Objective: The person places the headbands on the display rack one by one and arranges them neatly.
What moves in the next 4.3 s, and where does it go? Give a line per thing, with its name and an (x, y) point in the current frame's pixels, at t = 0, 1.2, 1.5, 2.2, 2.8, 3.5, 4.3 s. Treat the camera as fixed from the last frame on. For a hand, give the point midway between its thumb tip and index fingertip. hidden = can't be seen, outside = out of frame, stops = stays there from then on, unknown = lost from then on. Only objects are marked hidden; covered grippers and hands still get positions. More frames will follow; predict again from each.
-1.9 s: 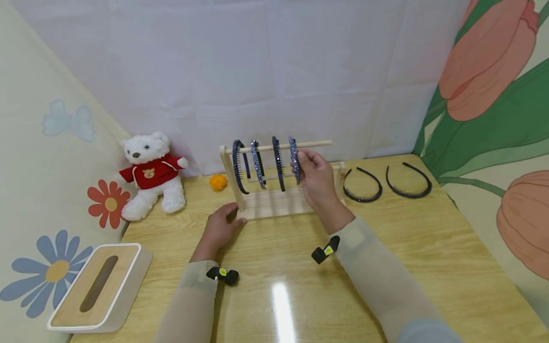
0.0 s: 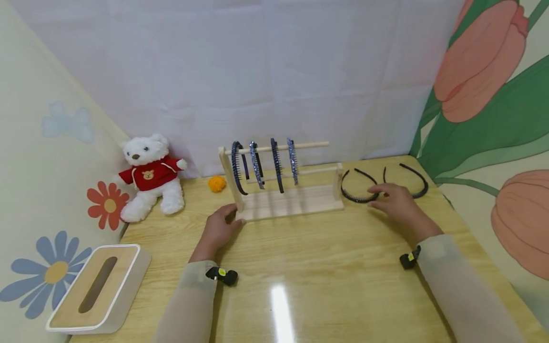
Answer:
black toothed headband: (361, 199) (381, 164) (384, 156) (362, 134) (336, 154) (310, 159) (310, 158)
right hand: (348, 196) (361, 162) (366, 150) (349, 129) (320, 145) (295, 150) (295, 150)

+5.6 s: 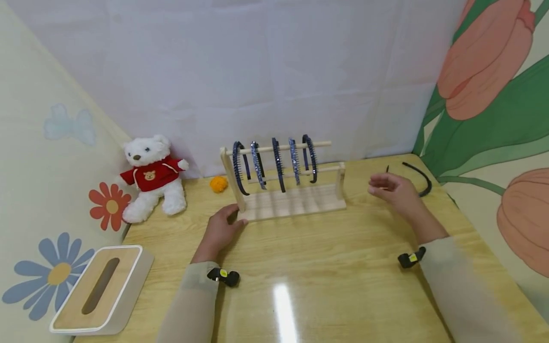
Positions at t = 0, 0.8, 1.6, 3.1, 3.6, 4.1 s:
black headband: (422, 191) (409, 193) (366, 182) (353, 142) (334, 156) (333, 157)
right hand: (351, 182) (396, 193) (353, 189) (333, 131) (314, 145) (312, 145)

